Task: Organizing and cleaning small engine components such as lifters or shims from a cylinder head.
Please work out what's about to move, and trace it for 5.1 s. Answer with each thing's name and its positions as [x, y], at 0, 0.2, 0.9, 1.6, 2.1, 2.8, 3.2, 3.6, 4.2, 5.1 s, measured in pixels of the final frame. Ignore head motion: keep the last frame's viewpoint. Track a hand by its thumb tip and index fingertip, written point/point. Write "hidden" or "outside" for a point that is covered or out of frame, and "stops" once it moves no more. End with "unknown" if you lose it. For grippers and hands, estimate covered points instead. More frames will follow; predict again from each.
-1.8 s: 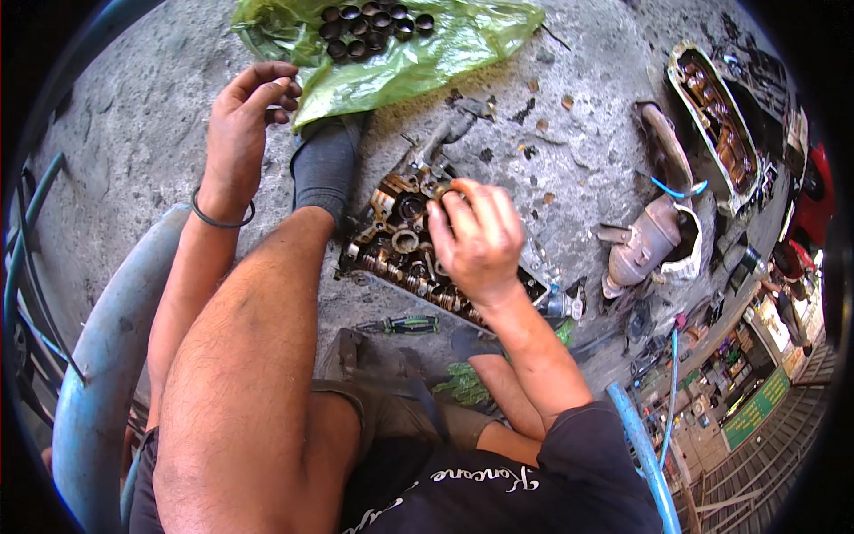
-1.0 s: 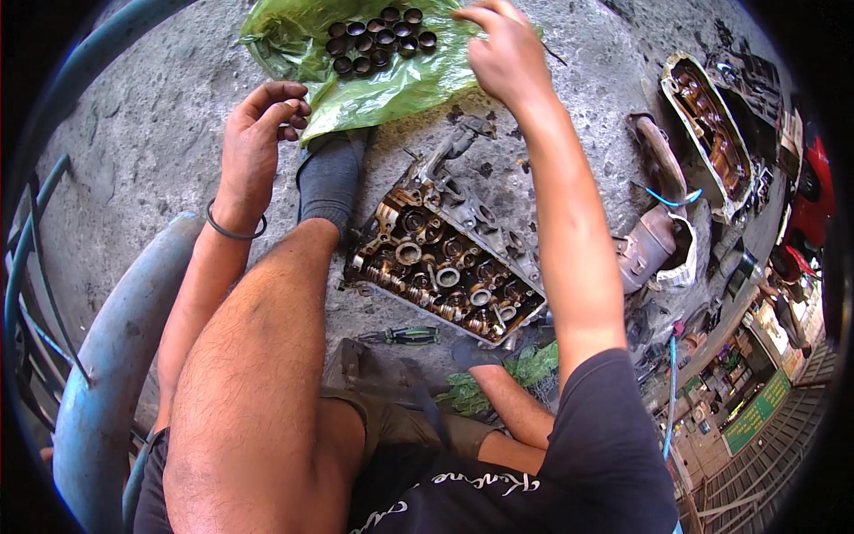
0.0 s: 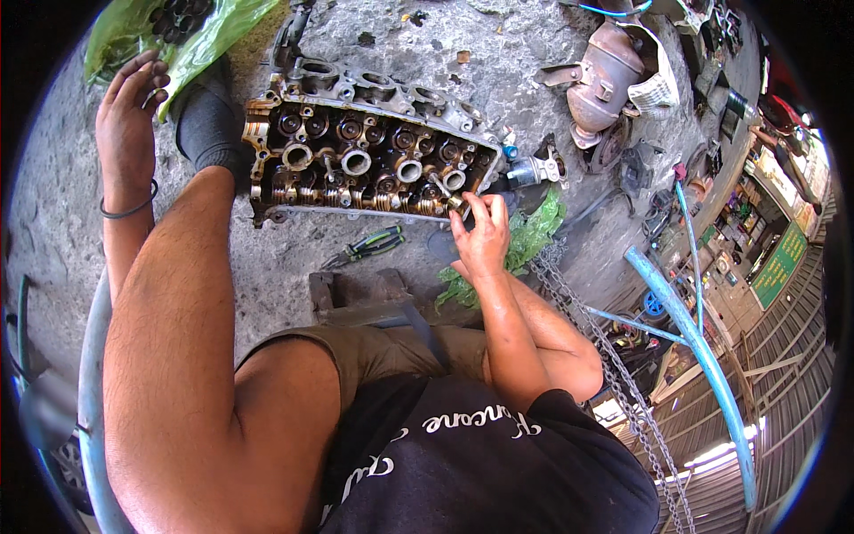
metal bucket lifter: [456, 203] [478, 197] [315, 115] [449, 1] outside [330, 114] [316, 116] [315, 106] outside hidden
left hand: [142, 70]/[155, 53] [147, 72]/[160, 54] [126, 92]/[138, 74] [120, 114]/[131, 100] [109, 127]/[120, 111] [125, 101]/[137, 84] [114, 111]/[126, 94] [116, 110]/[127, 93] [129, 106]/[137, 91] [73, 91]/[89, 64]
right hand: [458, 215]/[470, 197] [474, 206]/[490, 194] [317, 126]/[323, 108] [430, 0]/outside outside [341, 113]/[356, 109] [334, 122]/[346, 110] [327, 136]/[327, 111] outside [670, 276]/[681, 282]

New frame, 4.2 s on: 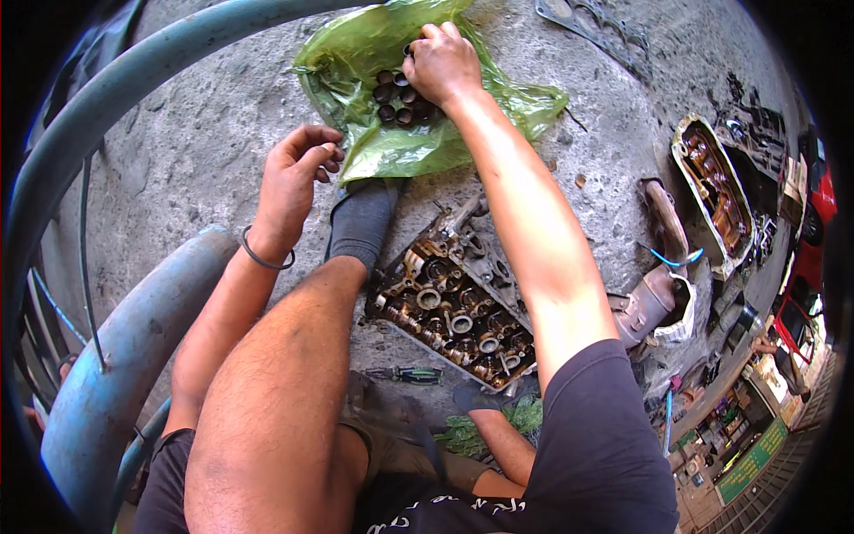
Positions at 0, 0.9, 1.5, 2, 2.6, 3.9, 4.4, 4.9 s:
left hand: [329, 147]/[340, 138] [330, 95]/[350, 84] unknown
right hand: [410, 57]/[419, 54] [635, 462]/[643, 467] [631, 509]/[642, 502] [582, 485]/[617, 468] [579, 496]/[622, 475] [587, 494]/[630, 472] [580, 491]/[623, 470] [564, 487]/[598, 464]

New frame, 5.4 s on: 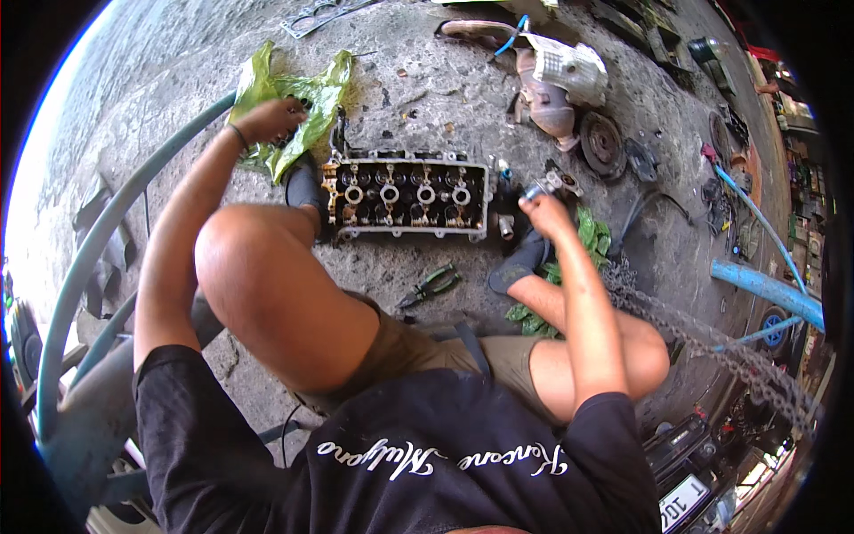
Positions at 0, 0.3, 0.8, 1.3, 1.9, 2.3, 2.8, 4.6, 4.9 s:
engine cylinder head: [407, 195] [407, 195] [406, 201] [406, 204] [346, 66] [316, 23] [322, 24] [325, 36] [325, 36]
green plastic bag with lifters: [296, 109] [296, 109] [296, 109] [296, 109] [296, 109] [296, 109] [296, 109] [354, 152] [349, 150]
left hand: [306, 118]/[301, 113] [332, 133]/[328, 142] [336, 144]/[343, 157] [338, 147]/[334, 153] [278, 13]/[288, 31] outside/[251, 3] outside/[276, 11] [351, 225]/[349, 216] [307, 147]/[300, 141]
right hand: [519, 200]/[532, 207] [506, 216]/[502, 227] [511, 230]/[506, 249] [508, 229]/[505, 236] [493, 114]/[483, 124] [434, 29]/[430, 44] [431, 30]/[428, 45] [441, 154]/[445, 159] [471, 140]/[491, 133]

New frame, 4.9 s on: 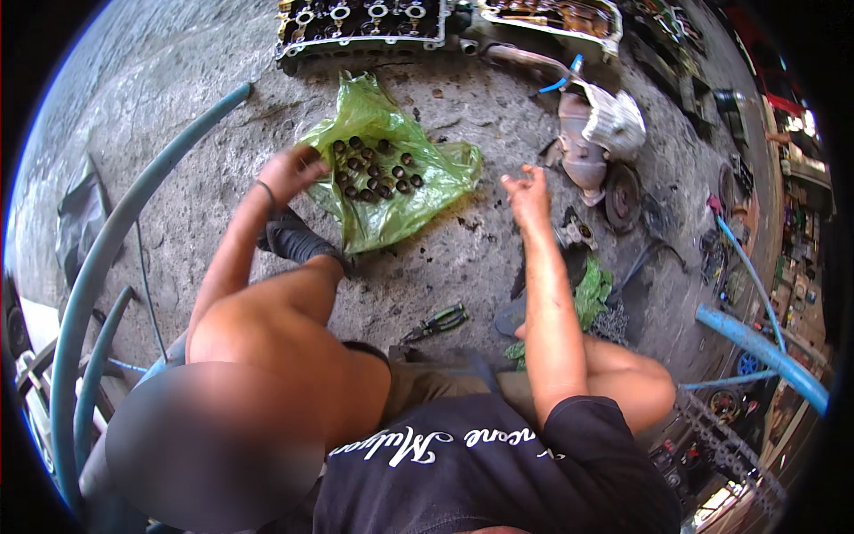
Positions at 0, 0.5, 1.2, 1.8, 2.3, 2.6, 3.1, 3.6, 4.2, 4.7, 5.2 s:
small green plastic scrap: hidden hidden [569, 301] [739, 335] [455, 273] [421, 268] [388, 249] [399, 226] [400, 213] [375, 223] [378, 213]
left hand: [327, 168]/[318, 157] [64, 258]/[97, 149] [301, 418]/[285, 385] [321, 434]/[314, 406] [433, 258]/[426, 231] [418, 245]/[419, 236] [361, 222]/[353, 221] [372, 233]/[354, 222] [376, 193]/[376, 190] [355, 211]/[347, 210] [365, 218]/[369, 198]
right hand: [502, 179]/[521, 172] [769, 351]/[770, 334] [569, 301]/[571, 301] [749, 348]/[754, 341] [474, 256]/[460, 244] [442, 241]/[440, 228] [404, 257]/[406, 257] [417, 196]/[428, 178] [419, 197]/[425, 190] [388, 227]/[384, 223] [393, 228]/[388, 219]

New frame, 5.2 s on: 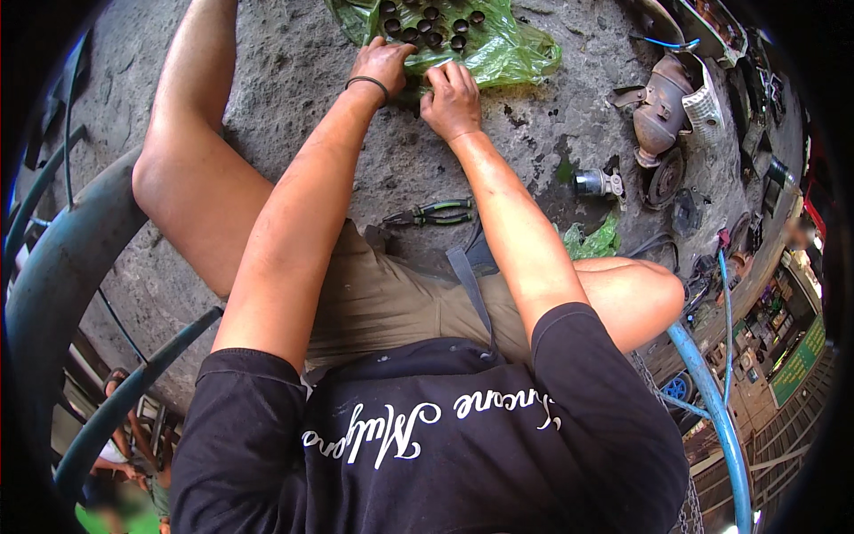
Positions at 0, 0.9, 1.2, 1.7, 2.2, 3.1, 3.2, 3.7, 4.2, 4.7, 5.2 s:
small green plastic scrap: [419, 69] [415, 78] [418, 76] [418, 76] [414, 77] [452, 109] [456, 116] [454, 129] [451, 123] [442, 124] [454, 147]
left hand: [399, 70]/[414, 52] [402, 98]/[412, 72] [405, 97]/[414, 73] [407, 89]/[408, 82] [411, 83]/[407, 72] [458, 120]/[471, 105] [452, 119]/[470, 105] [438, 101]/[461, 108] [435, 93]/[443, 91] [417, 89]/[441, 88] [417, 113]/[440, 104]
right hand: [431, 92]/[431, 79] [424, 91]/[424, 75] [422, 94]/[425, 83] [426, 86]/[432, 74] [419, 95]/[417, 75] [455, 152]/[470, 123] [458, 152]/[470, 116] [482, 147]/[461, 166] [455, 155]/[495, 127] [467, 146]/[451, 161] [458, 183]/[445, 181]

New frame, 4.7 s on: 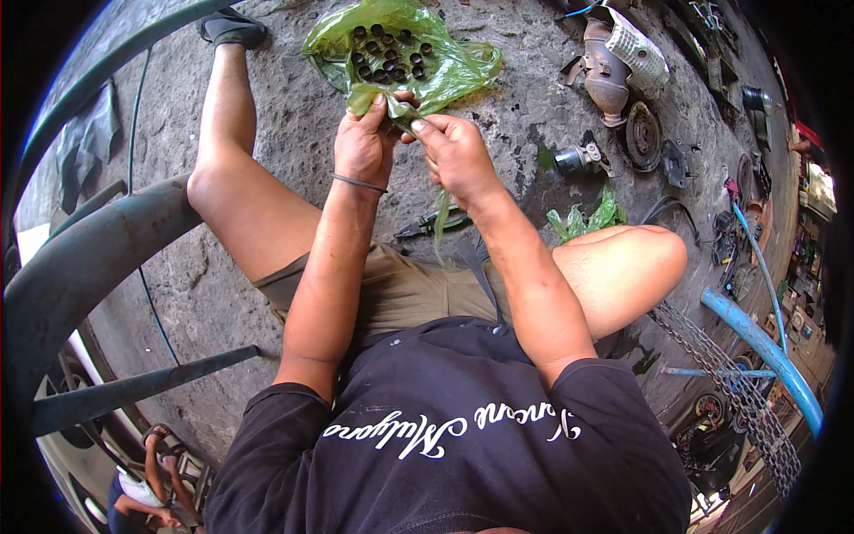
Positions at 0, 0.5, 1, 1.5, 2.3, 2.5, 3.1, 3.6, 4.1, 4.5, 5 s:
small green plastic scrap: [398, 112] [400, 114] [394, 113] [407, 113] [419, 123] [424, 108] [437, 85] [404, 116] [418, 133] [412, 130] [417, 142]
metal bucket lifter: hidden [407, 120] hidden hidden [424, 127] [421, 127] [428, 120] [472, 115] [504, 114] stops
left hand: [376, 95]/[392, 91] [368, 97]/[383, 90] [370, 100]/[383, 90] [381, 96]/[397, 92] [392, 97]/[406, 96] [406, 101]/[409, 93] [427, 121]/[414, 84] [385, 97]/[378, 91] [409, 130]/[407, 131] [401, 130]/[406, 130] [401, 124]/[403, 136]
right hand: [416, 119]/[411, 136] [408, 136]/[404, 144] [408, 130]/[407, 101] [414, 135]/[430, 104] [457, 111]/[451, 134] [445, 113]/[443, 113] [449, 97]/[439, 96] [461, 103]/[488, 89] [430, 125]/[430, 133] [424, 137]/[427, 134] [430, 165]/[436, 159]

